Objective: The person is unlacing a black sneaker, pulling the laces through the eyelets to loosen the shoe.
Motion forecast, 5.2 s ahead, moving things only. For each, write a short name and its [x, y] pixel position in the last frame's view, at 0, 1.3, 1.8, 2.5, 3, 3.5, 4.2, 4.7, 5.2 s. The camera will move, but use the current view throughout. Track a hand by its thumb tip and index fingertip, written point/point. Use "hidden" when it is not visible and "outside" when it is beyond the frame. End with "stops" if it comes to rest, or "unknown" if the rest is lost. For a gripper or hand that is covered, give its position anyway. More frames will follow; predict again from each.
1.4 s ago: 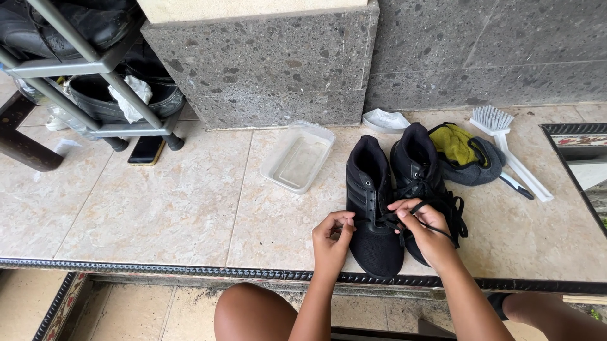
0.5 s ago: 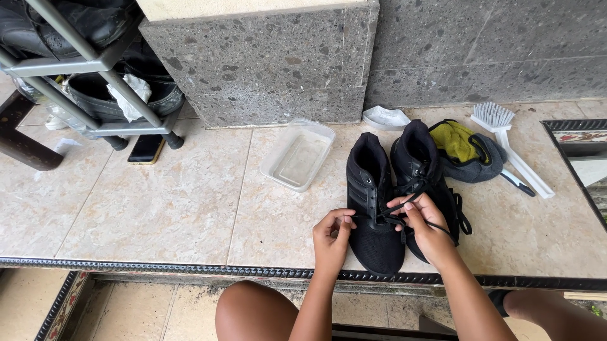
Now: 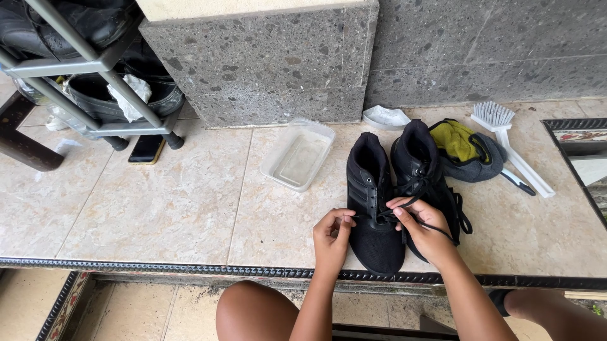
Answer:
left hand: [348, 216]/[355, 213] [353, 217]/[362, 213] [348, 221]/[358, 208] [350, 219]/[363, 214] [353, 221]/[362, 212] [349, 221]/[362, 213] [358, 225]/[367, 214] stops

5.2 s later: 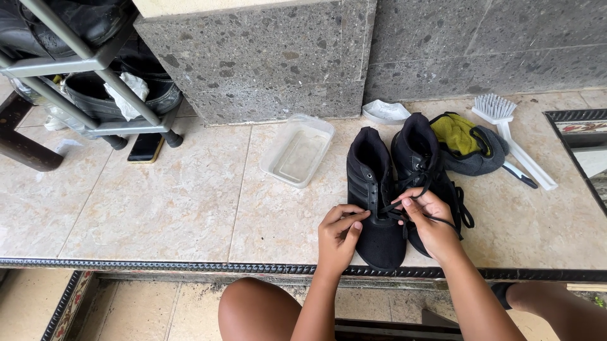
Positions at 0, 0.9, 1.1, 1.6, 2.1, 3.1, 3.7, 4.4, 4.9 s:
black shoelace: [409, 204] [411, 205] [410, 204] [409, 203] [409, 202] [415, 203] [421, 206] [404, 211] [323, 210]
left hand: [360, 219]/[371, 212] [371, 223]/[374, 214] [373, 225]/[375, 215] [374, 226]/[377, 215] [372, 225]/[376, 215] [376, 228]/[373, 214] [386, 222]/[387, 220] [329, 224]/[333, 228] [254, 228]/[251, 199]
right hand: [405, 199]/[399, 198] [422, 193]/[418, 192] [417, 196]/[413, 194] [403, 202]/[404, 196] [410, 199]/[410, 194] [430, 191]/[424, 191] [449, 187]/[446, 194] [521, 181]/[524, 180] [475, 199]/[467, 191]

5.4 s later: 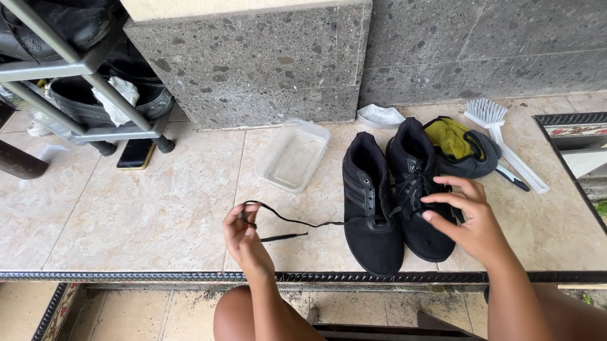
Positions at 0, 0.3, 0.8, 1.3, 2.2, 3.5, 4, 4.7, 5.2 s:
black shoelace: [289, 221] [301, 214] [395, 212] [418, 204] [307, 216] [302, 220] stops
left hand: [252, 230]/[243, 209] [320, 216]/[319, 202] [377, 219]/[376, 218] [368, 217]/[370, 220] [345, 211]/[348, 218] [359, 224]/[362, 209] [330, 224]/[340, 218] [317, 220]/[326, 217] [305, 218]/[312, 214]
right hand: [429, 215]/[424, 202] [414, 215]/[416, 212] [506, 183]/[496, 181] [550, 178]/[544, 176] [371, 230]/[369, 206] stops

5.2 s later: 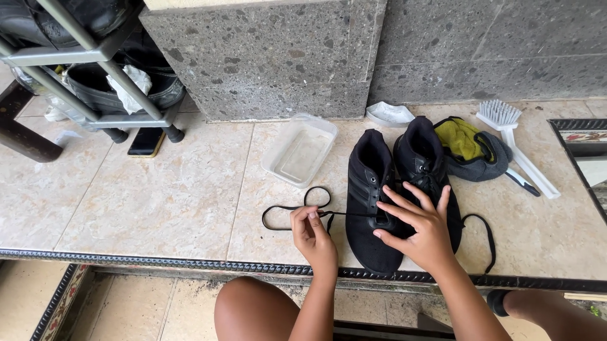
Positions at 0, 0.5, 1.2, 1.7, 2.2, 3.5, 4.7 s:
left hand: [311, 212]/[318, 209] [372, 219]/[370, 216] [348, 211]/[354, 216] [338, 219]/[342, 223] [334, 212]/[338, 211] [342, 216]/[346, 216] [368, 216]/[369, 214]

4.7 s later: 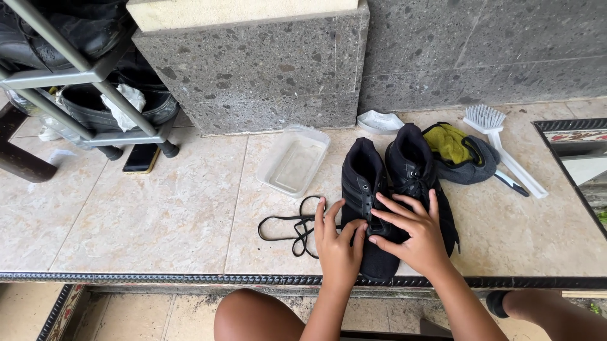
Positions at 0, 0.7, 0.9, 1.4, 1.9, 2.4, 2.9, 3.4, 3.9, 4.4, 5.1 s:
left hand: [362, 224]/[363, 221] [325, 228]/[331, 227] [314, 229]/[321, 226] [288, 227]/[296, 221] [363, 227]/[365, 218] [348, 225]/[353, 228] [339, 228]/[342, 230] [339, 228]/[342, 231] [338, 229]/[343, 232] [338, 230]/[343, 229] [328, 236]/[335, 238]
right hand: [371, 237]/[371, 214] [370, 238]/[371, 214] [370, 238]/[371, 213] [371, 238]/[372, 214] [432, 213]/[413, 200] [402, 229]/[397, 228] [420, 221]/[465, 183] [410, 225]/[460, 178] [403, 233]/[449, 175] [390, 231]/[383, 216] [384, 230]/[379, 227]

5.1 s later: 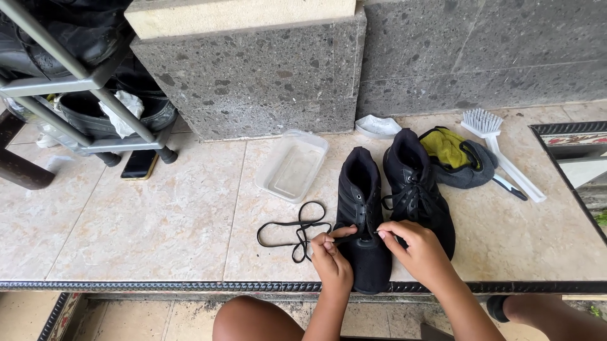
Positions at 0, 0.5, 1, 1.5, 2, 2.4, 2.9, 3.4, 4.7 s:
black sneaker: [415, 199] [415, 201] [420, 201] [418, 214] [414, 215] stops
black shoelace: [300, 232] [325, 238] stops
black shoelace: [414, 196] [414, 196] [414, 196] [416, 210] [402, 192] [375, 185] [330, 189] [321, 210] [418, 217]
left hand: [327, 242]/[334, 243] [374, 221]/[383, 220] [415, 180]/[399, 185] [409, 186]/[403, 194] [383, 178]/[390, 179] [358, 180]/[364, 177] [276, 194]/[279, 188] [274, 201]/[282, 195] [388, 187]/[403, 172]
right hand: [383, 235]/[378, 232] [413, 219]/[432, 180] [401, 226]/[435, 181] [406, 244]/[432, 190] [425, 207]/[416, 184] [416, 212]/[413, 186] [417, 213]/[414, 187] [423, 208]/[414, 194] [430, 209]/[427, 210]

